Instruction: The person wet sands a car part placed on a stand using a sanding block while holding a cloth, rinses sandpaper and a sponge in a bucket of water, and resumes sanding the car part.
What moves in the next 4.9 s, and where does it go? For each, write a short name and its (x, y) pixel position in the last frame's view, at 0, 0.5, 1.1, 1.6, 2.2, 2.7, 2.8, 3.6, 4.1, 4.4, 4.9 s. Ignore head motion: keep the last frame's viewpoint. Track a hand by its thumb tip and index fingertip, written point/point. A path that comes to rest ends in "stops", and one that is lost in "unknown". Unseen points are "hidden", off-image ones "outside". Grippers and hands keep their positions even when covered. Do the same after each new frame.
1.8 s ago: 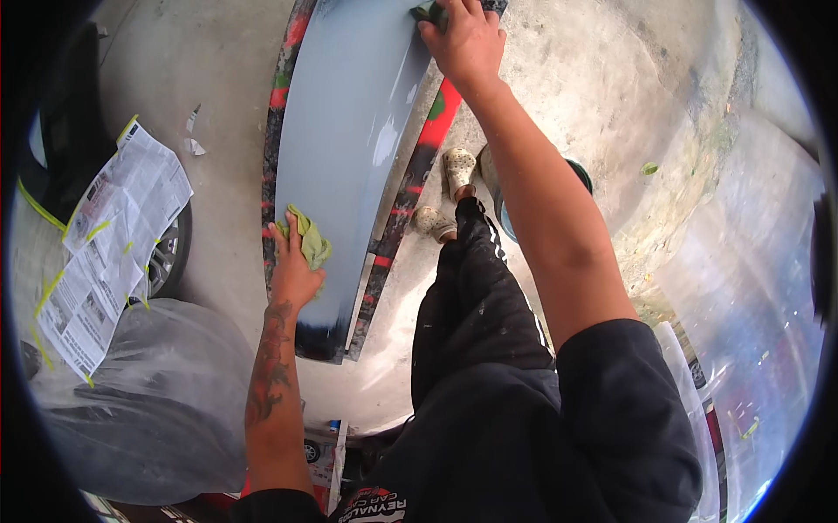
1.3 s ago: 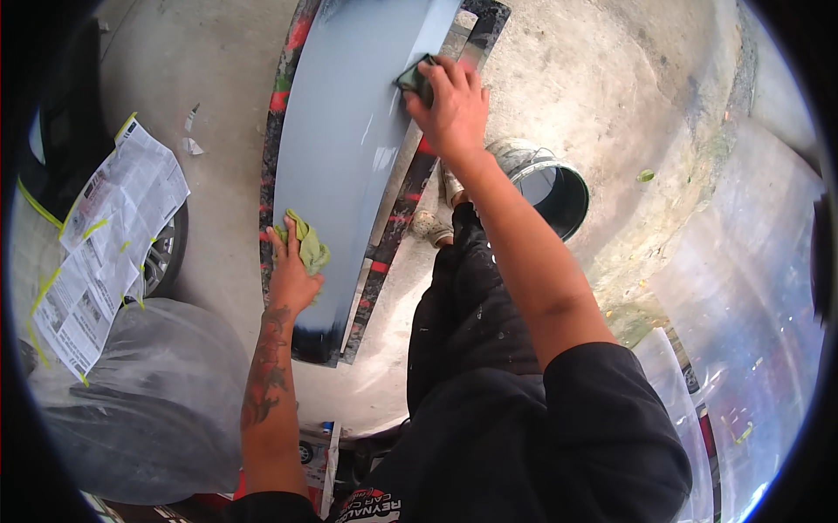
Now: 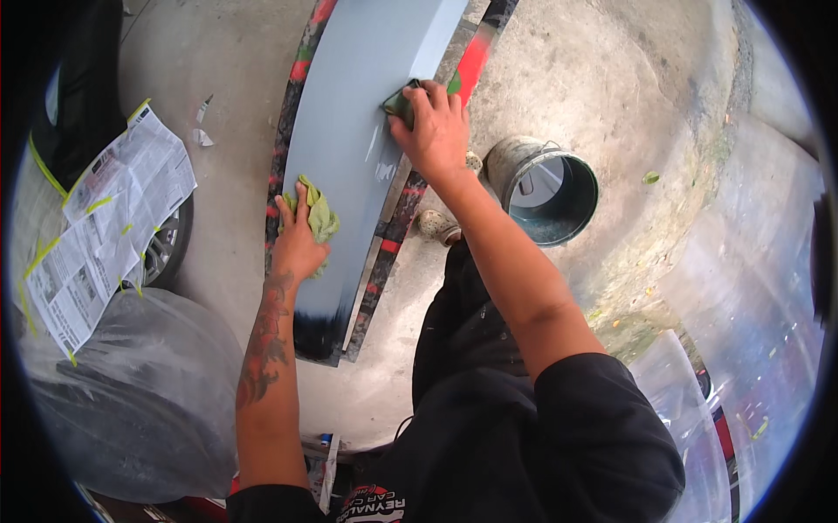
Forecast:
green cloth: (317, 214) (315, 219) outside (403, 128) (364, 282) (381, 264) (378, 277) (377, 309) (384, 291) (358, 329) (344, 339)
dark sanding block with sandpaper: (402, 102) (446, 20) (583, 226) (561, 261) (573, 333) (609, 341) (617, 334) (623, 326) (622, 335) (621, 332) (544, 275)
left hand: (320, 241)/(297, 178) (318, 249)/(298, 187) outside (382, 140)/(398, 124) (352, 296)/(354, 276) (369, 282)/(365, 267) (369, 294)/(363, 281) (371, 324)/(362, 306) (378, 300)/(361, 263) (375, 313)/(360, 277) (352, 336)/(336, 315)
right hand: (399, 121)/(409, 94) (440, 32)/(455, 9) (576, 225)/(587, 215) (555, 260)/(567, 251) (578, 327)/(577, 324) (607, 334)/(612, 324) (614, 328)/(621, 320) (616, 321)/(625, 307) (618, 328)/(626, 316) (617, 326)/(622, 317) (536, 283)/(542, 262)

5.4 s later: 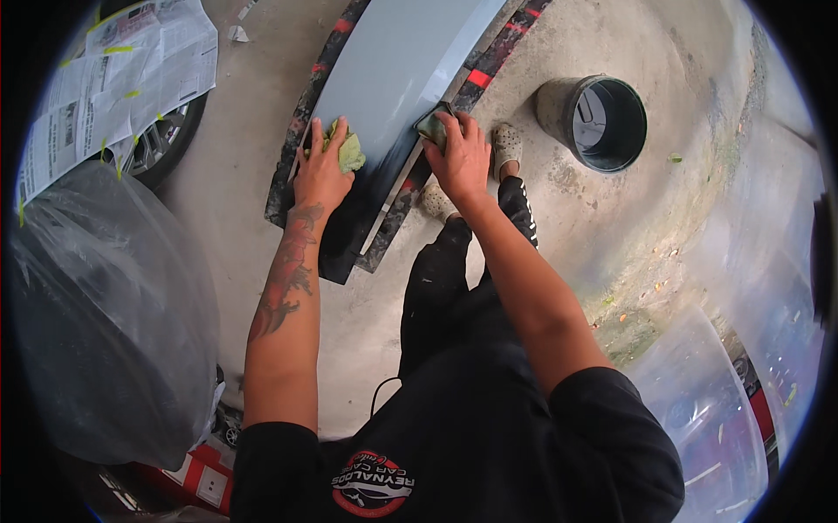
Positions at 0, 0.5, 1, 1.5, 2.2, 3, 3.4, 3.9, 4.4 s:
dark sanding block with sandpaper: (435, 124) (422, 139) (379, 212) (395, 177) (402, 163) (412, 153) (397, 176) (417, 138) (426, 106)
right hand: (427, 147)/(436, 117) (415, 169)/(422, 146) (384, 215)/(377, 196) (396, 201)/(395, 177) (399, 186)/(404, 165) (410, 164)/(414, 142) (397, 186)/(397, 162) (410, 169)/(419, 147) (417, 127)/(428, 105)

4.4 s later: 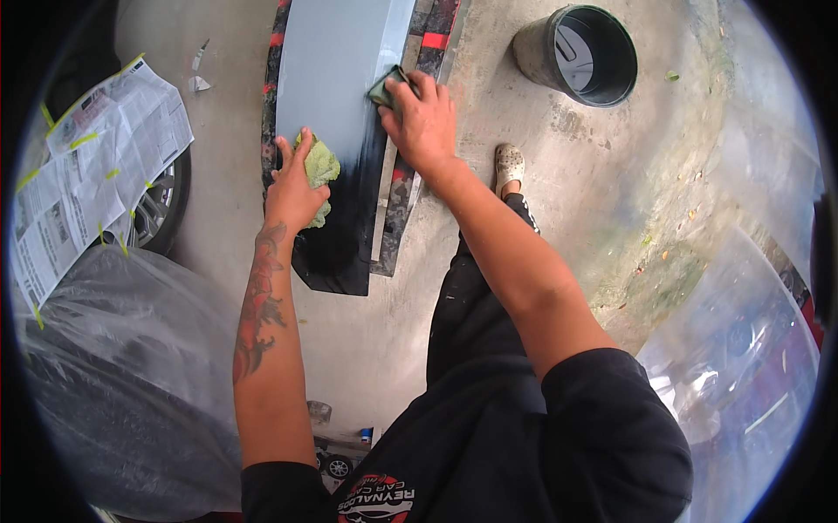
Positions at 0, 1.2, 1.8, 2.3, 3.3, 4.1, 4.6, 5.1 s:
green cloth: (321, 167) (325, 171) (325, 174) (323, 185) outside outside outside outside
dark sanding block with sandpaper: (388, 88) (383, 119) (374, 118) outside outside outside outside hidden
long gray and black car spoiler: (346, 31) (346, 31) (346, 31) (346, 31) (346, 31) (346, 31) (346, 31) outside
left hand: (321, 185)/(304, 124) (325, 191)/(309, 127) (326, 196)/(312, 134) (322, 209)/(309, 145) outside outside outside outside
right hand: (387, 113)/(390, 86) (383, 126)/(380, 96) (379, 135)/(372, 106) outside outside outside outside unknown

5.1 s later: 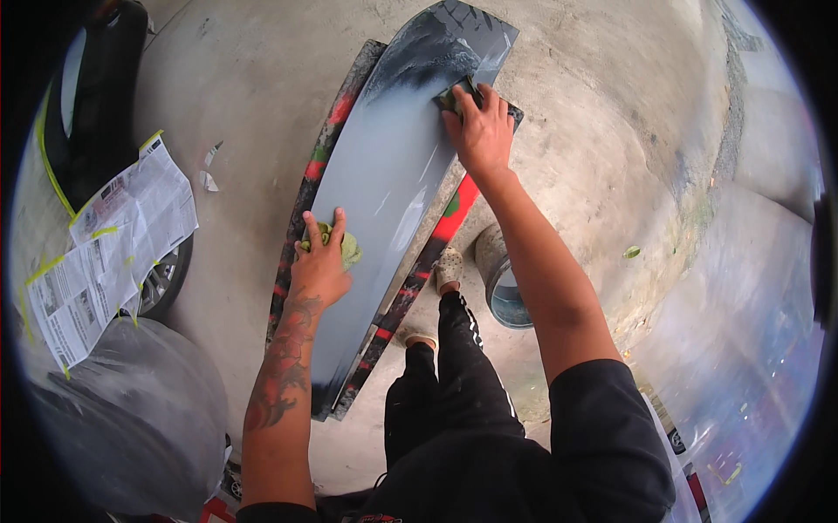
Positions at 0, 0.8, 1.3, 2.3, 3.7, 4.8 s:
green cloth: (340, 246) (340, 242) (316, 331) (293, 361) (308, 394) (309, 399)
dark sanding block with sandpaper: (456, 97) (347, 177) (323, 228) (344, 213) (309, 369) (341, 257)
long gray and black car spoiler: (382, 209) (400, 220) (400, 240) (389, 281) (400, 296) (424, 271)
left hand: (338, 271)/(339, 207) (365, 268)/(345, 213) (339, 336)/(302, 309) (301, 370)/(280, 352) (312, 401)/(299, 385) (317, 404)/(300, 387)
right hand: (448, 117)/(457, 90) (356, 187)/(343, 162) (335, 237)/(319, 216) (326, 216)/(335, 198) (317, 378)/(310, 362) (346, 269)/(340, 245)

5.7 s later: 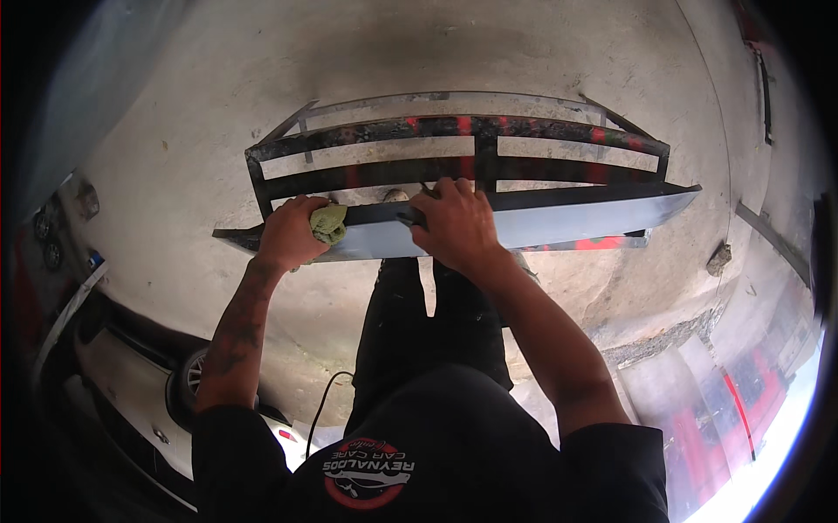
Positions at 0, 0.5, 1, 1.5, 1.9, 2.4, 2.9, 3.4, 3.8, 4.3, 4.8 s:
green cloth: (327, 224) (340, 210) (342, 173) (322, 221) (323, 230) (369, 207) (397, 206) (394, 202) (395, 198) (409, 200) (299, 214)
dark sanding block with sandpaper: (415, 211) (398, 209) (439, 163) (375, 171) (451, 155) (516, 158) (601, 154) (625, 165) (623, 159) (582, 153) (541, 160)
long gray and black car spoiler: (461, 224) (431, 225) (435, 206) (445, 205) (471, 202) (510, 195) (527, 189) (527, 184) (521, 184) (507, 191) (457, 202)
left hand: (328, 234)/(327, 203) (334, 220)/(333, 193) (339, 185)/(341, 159) (320, 232)/(310, 192) (321, 243)/(319, 192) (370, 218)/(368, 163) (401, 214)/(402, 153) (406, 224)/(392, 154) (406, 220)/(388, 155) (414, 220)/(403, 156) (297, 235)/(286, 188)
right hand: (422, 226)/(418, 201) (403, 220)/(403, 195) (433, 180)/(440, 156) (373, 190)/(376, 172) (445, 174)/(452, 155) (513, 170)/(523, 154) (600, 160)/(616, 147) (626, 165)/(643, 159) (619, 161)/(635, 155) (569, 157)/(588, 148) (522, 161)/(546, 150)

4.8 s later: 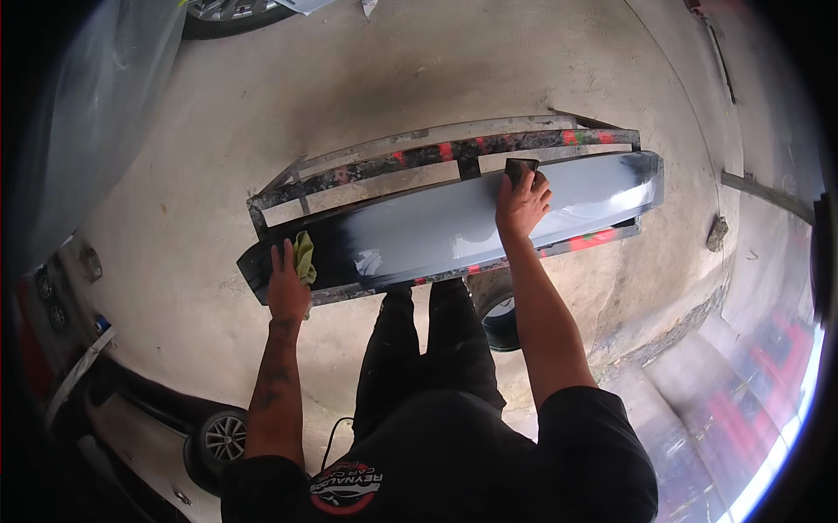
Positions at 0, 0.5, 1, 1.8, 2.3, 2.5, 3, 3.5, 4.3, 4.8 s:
green cloth: (304, 258) (310, 266) (308, 266) (300, 272) (288, 274) (300, 271) (386, 238) stops
dark sanding block with sandpaper: (521, 171) (433, 195) (345, 224) (472, 231) (536, 210) (533, 202) (609, 157) (636, 156) (617, 163) (644, 176)
long gray and black car spoiler: (452, 228) (432, 232) (434, 229) (448, 222) (466, 207) (470, 203) (509, 194) (514, 196) (508, 196) (507, 197)
left hand: (304, 278)/(289, 233) (307, 287)/(292, 241) (303, 286)/(292, 240) (299, 289)/(286, 235) (289, 288)/(278, 234) (304, 279)/(293, 226) (386, 251)/(385, 187) (405, 243)/(381, 178) (404, 243)/(376, 179) (401, 245)/(372, 180)
right hand: (505, 176)/(524, 162) (423, 207)/(434, 185) (341, 242)/(338, 220) (445, 239)/(468, 226) (524, 217)/(543, 205) (519, 211)/(538, 199) (594, 163)/(604, 159) (623, 158)/(632, 155) (608, 169)/(619, 161) (632, 176)/(640, 172)

